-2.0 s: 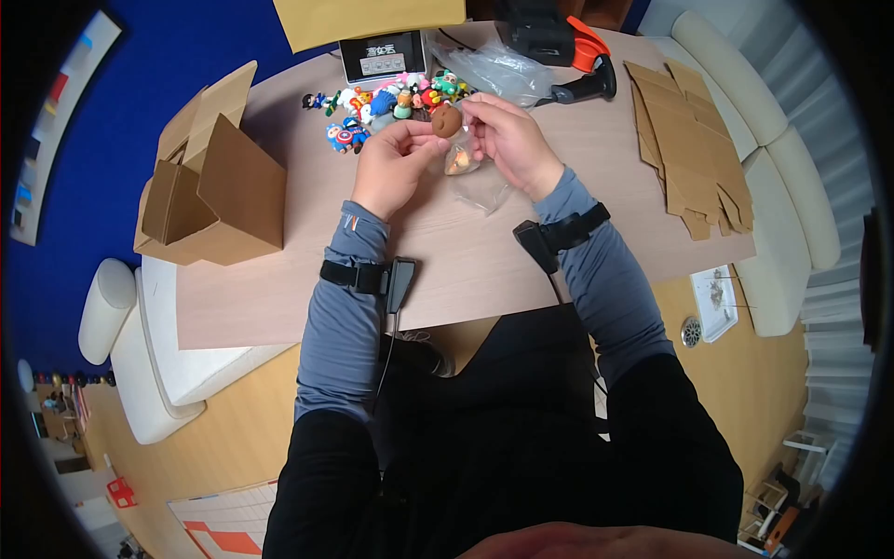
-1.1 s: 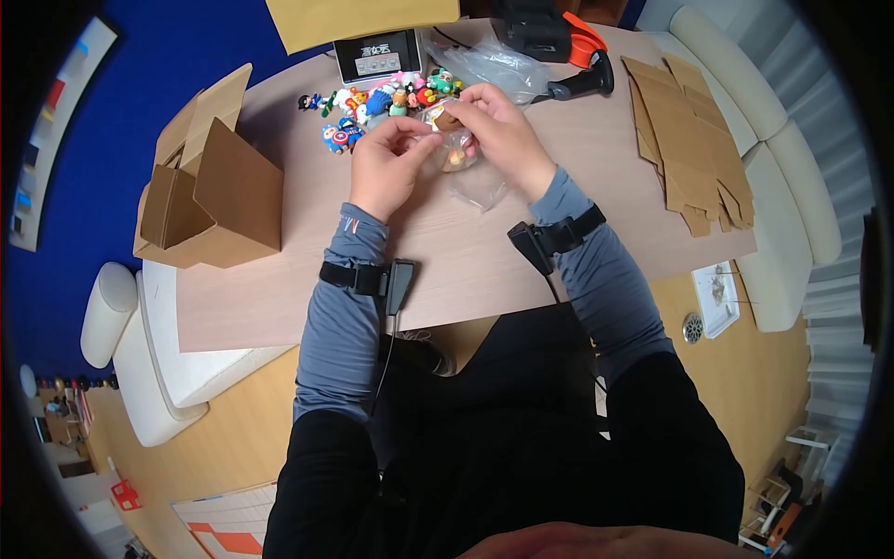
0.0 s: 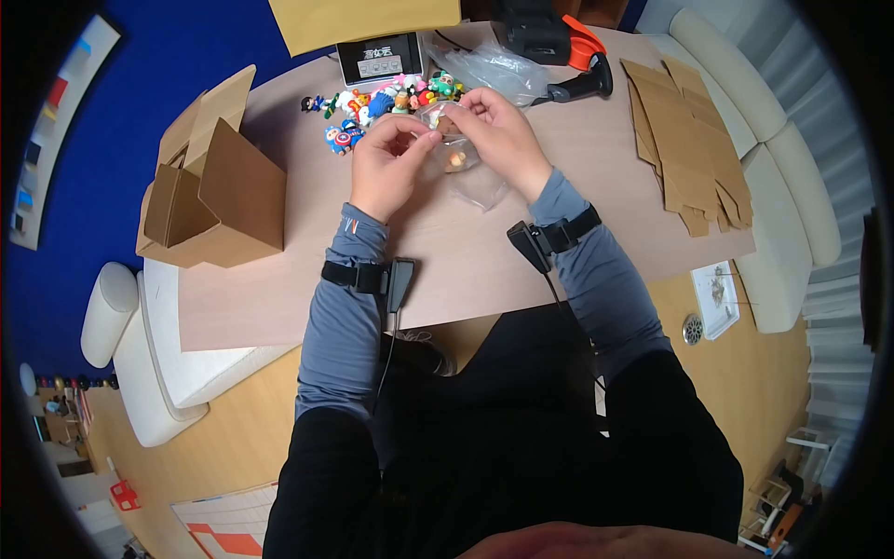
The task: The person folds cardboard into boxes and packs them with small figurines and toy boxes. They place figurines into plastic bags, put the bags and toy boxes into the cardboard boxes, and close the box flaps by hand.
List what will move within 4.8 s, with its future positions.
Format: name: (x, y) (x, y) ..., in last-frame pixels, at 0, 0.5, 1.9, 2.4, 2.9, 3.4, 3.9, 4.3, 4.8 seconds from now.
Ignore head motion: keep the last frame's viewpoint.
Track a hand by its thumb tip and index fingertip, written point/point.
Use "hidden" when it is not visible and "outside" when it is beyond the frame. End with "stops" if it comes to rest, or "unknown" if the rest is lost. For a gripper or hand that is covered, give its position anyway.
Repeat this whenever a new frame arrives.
brown and white figurine: (447, 126) (460, 142) (442, 154) (444, 153) (444, 161) (450, 160) (440, 154) (433, 162) (449, 154)
clear zip bag with small toy: (454, 147) (454, 137) (436, 149) (440, 151) (442, 161) (444, 157) (434, 155) (429, 160) (441, 144)
left hand: (435, 138)/(430, 135) (427, 134)/(420, 101) (404, 119)/(404, 113) (423, 128)/(425, 127) (426, 129)/(427, 136) (421, 127)/(420, 135) (414, 122)/(415, 129) (428, 133)/(430, 131) (441, 138)/(442, 129)
right hand: (449, 112)/(454, 114) (467, 104)/(463, 106) (454, 114)/(451, 107) (451, 120)/(451, 123) (436, 132)/(437, 130) (442, 128)/(446, 130) (447, 120)/(447, 121) (448, 129)/(446, 129) (464, 105)/(456, 111)

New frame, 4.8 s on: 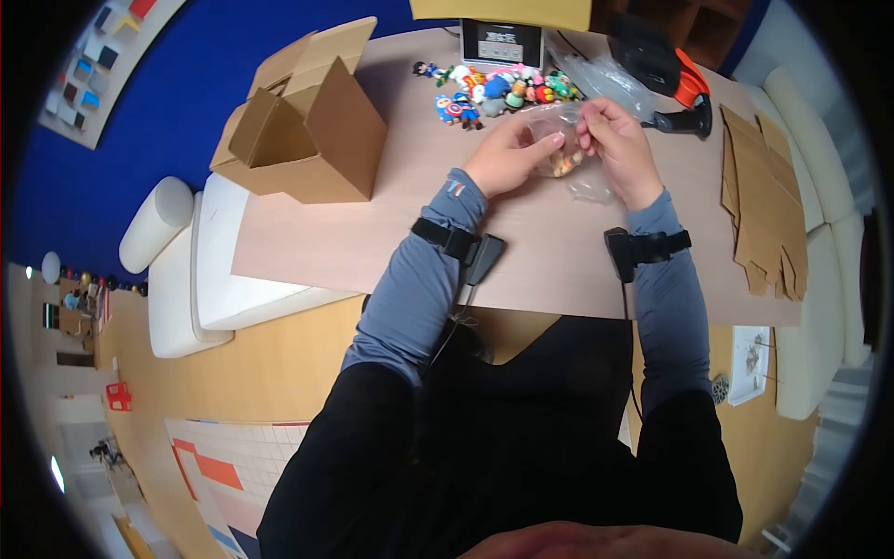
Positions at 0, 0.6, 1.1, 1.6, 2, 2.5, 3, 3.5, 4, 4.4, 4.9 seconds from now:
brown and white figurine: (563, 151) (256, 113) hidden hidden hidden hidden hidden hidden hidden hidden hidden
clear zip bag with small toy: (557, 140) (234, 102) hidden hidden hidden hidden hidden hidden hidden hidden hidden
clear plastic zip bag: (591, 180) (591, 180) (609, 168) (608, 146) (622, 110) (586, 114) (546, 115) (553, 115) (555, 101) (646, 99) (619, 93)
Captain America figurine: (464, 110) (464, 110) (464, 110) (464, 110) (464, 110) (464, 110) (464, 110) (464, 110) (464, 110) (462, 109) (490, 126)
left hand: (560, 134)/(560, 126) (215, 101)/(229, 93) (310, 124)/(308, 116) (517, 128)/(511, 122) (546, 116)/(547, 132) (537, 118)/(540, 126) (511, 108)/(502, 111) (555, 132)/(557, 140) (528, 122)/(528, 132) (469, 112)/(445, 96) (504, 141)/(481, 114)
right hand: (587, 109)/(578, 113) (585, 110)/(584, 114) (583, 146)/(604, 133) (606, 121)/(610, 105) (618, 105)/(624, 100) (604, 107)/(613, 105) (571, 125)/(566, 127) (553, 148)/(551, 148) (578, 121)/(581, 130) (638, 106)/(633, 114) (607, 111)/(605, 122)

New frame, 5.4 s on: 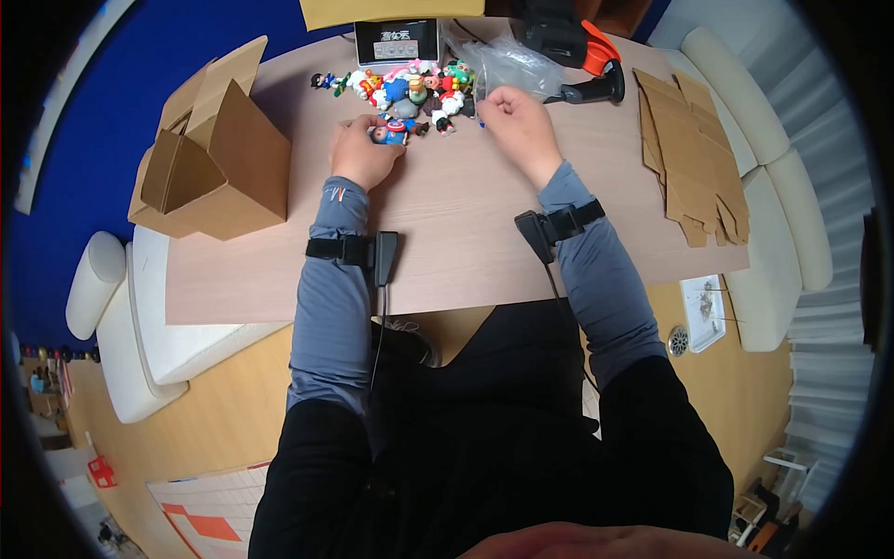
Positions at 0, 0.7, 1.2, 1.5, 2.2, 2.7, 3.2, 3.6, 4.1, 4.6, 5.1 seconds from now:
clear plastic zip bag: (482, 78) (474, 85) (467, 100) (464, 107) (472, 105) (471, 109) (462, 128) (457, 134) (452, 137) (450, 133) (451, 123)
light blue figurine: hidden (412, 108) (444, 121) (440, 129) (439, 119) (444, 117) (451, 120) (446, 114) (440, 115) (438, 117) (445, 114)
Captain America figurine: (397, 131) hidden hidden hidden (397, 109) stops
left hand: (393, 146)/(375, 123) (400, 95)/(413, 107) (440, 116)/(435, 121) (440, 117)/(435, 113) (433, 117)/(443, 100) (439, 122)/(443, 108) (443, 125)/(447, 112) (449, 127)/(454, 114) (444, 130)/(449, 115) (439, 131)/(438, 117) (425, 121)/(424, 105)
right hand: (482, 105)/(486, 114) (468, 117)/(476, 128) (455, 136)/(465, 144) (447, 143)/(457, 151) (454, 133)/(460, 144) (457, 133)/(461, 143) (458, 131)/(467, 143) (456, 126)/(463, 141) (455, 134)/(460, 147) (452, 130)/(457, 143) (461, 116)/(463, 127)

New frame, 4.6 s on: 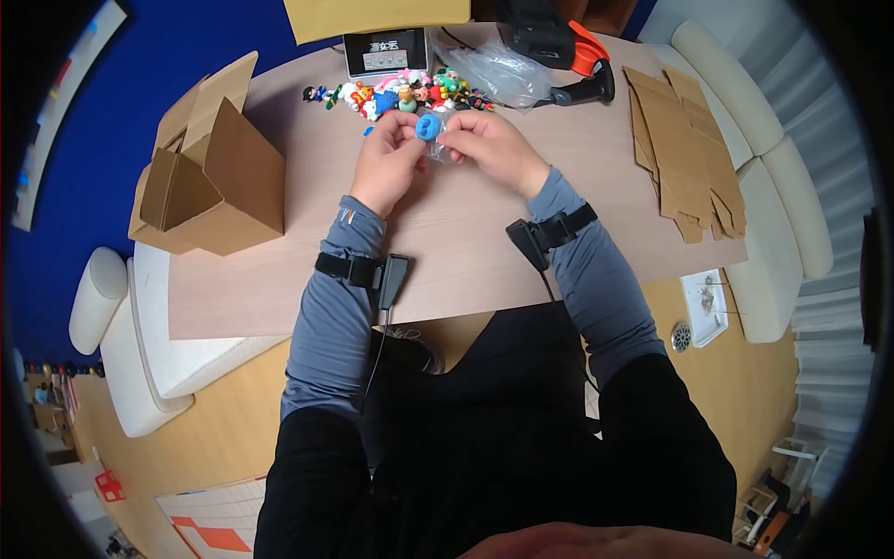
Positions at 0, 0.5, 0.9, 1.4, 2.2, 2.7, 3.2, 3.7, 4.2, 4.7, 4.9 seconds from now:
clear plastic zip bag: (440, 143) (440, 133) (447, 133) (450, 163) (441, 162) (441, 161) (437, 170) (442, 164) (440, 159) (437, 150) (409, 133)
light blue figurine: (427, 127) (434, 123) (454, 153) (454, 191) (447, 186) (447, 185) (442, 189) (445, 190) (450, 183) (448, 179) (428, 157)
left hand: (429, 141)/(427, 127) (414, 132)/(412, 116) (424, 134)/(422, 112) (432, 139)/(443, 122) (429, 128)/(433, 132) (420, 123)/(429, 139) (427, 131)/(432, 138) (418, 122)/(426, 138) (449, 162)/(446, 149) (445, 158)/(450, 156) (418, 131)/(427, 139)
right hand: (441, 140)/(446, 152) (450, 126)/(452, 136) (459, 118)/(460, 130) (468, 112)/(455, 119) (446, 123)/(450, 128) (450, 118)/(455, 133) (446, 121)/(447, 132) (459, 115)/(465, 127) (456, 116)/(451, 120) (461, 105)/(452, 118) (467, 103)/(461, 121)

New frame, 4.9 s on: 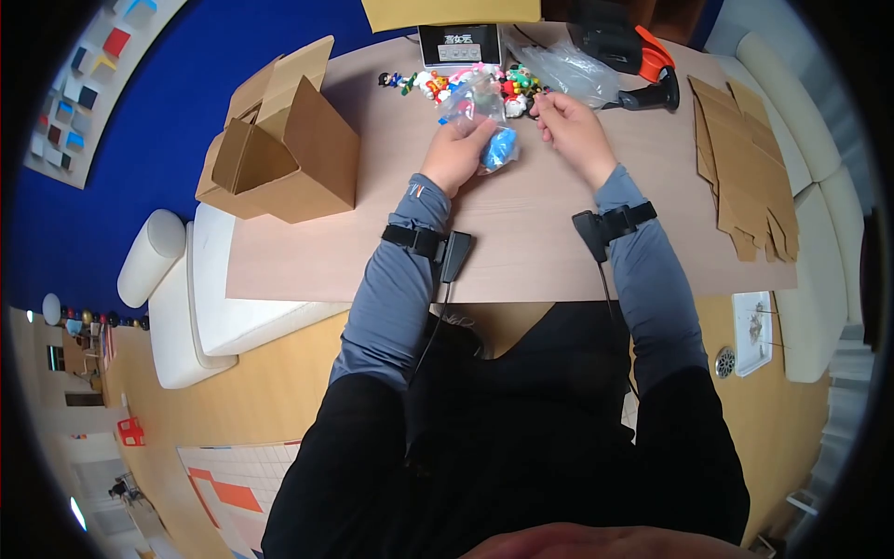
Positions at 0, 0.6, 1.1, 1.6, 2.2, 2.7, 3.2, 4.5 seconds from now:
clear plastic zip bag: (482, 123) (464, 173) (213, 147) (279, 149) stops
light blue figurine: (500, 147) (486, 200) (240, 156) hidden hidden hidden hidden hidden
left hand: (492, 122)/(500, 130) (463, 166)/(474, 176) (211, 144)/(222, 143) (242, 126)/(237, 123) (481, 137)/(480, 131) (503, 133)/(506, 135) (503, 135)/(506, 138) (485, 123)/(485, 105)
right hand: (538, 99)/(532, 115) (537, 101)/(537, 117) (539, 102)/(539, 114) (544, 103)/(544, 115) (549, 105)/(550, 111) (569, 99)/(585, 83) (556, 104)/(562, 87) (522, 105)/(517, 123)

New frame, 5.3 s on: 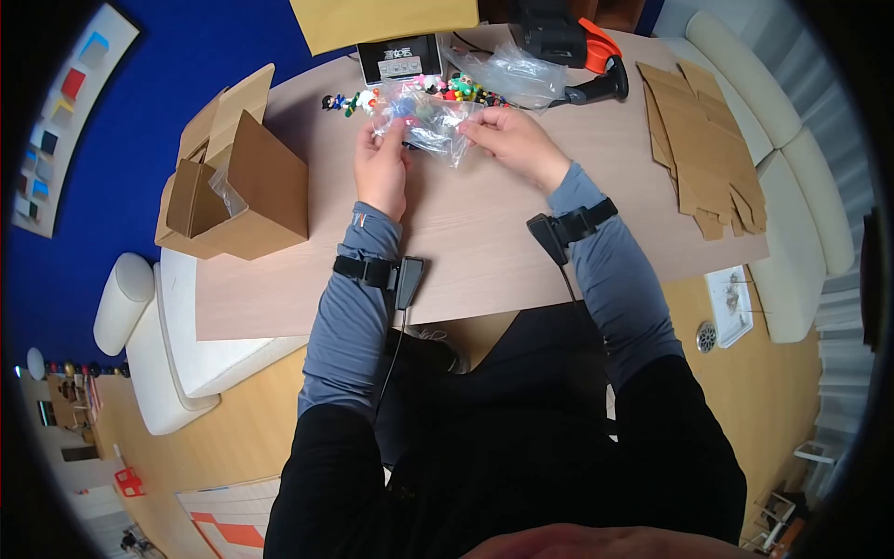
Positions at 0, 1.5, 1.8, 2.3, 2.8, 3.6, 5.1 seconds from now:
Captain America figurine: hidden hidden (406, 133) (435, 148) (437, 132) (447, 139) (457, 144)
clear plastic zip bag: (423, 124) (448, 126) (529, 85) (476, 118) (474, 110) (473, 128) (456, 144)
left hand: (399, 118)/(399, 126) (427, 133)/(426, 126) (399, 135)/(382, 123) (435, 161)/(422, 147) (435, 140)/(428, 134) (449, 152)/(440, 136) (443, 145)/(436, 126)
right hand: (460, 129)/(460, 135) (480, 121)/(487, 130) (548, 86)/(549, 100) (473, 124)/(483, 132) (477, 115)/(483, 125) (471, 129)/(476, 138) (460, 130)/(463, 141)

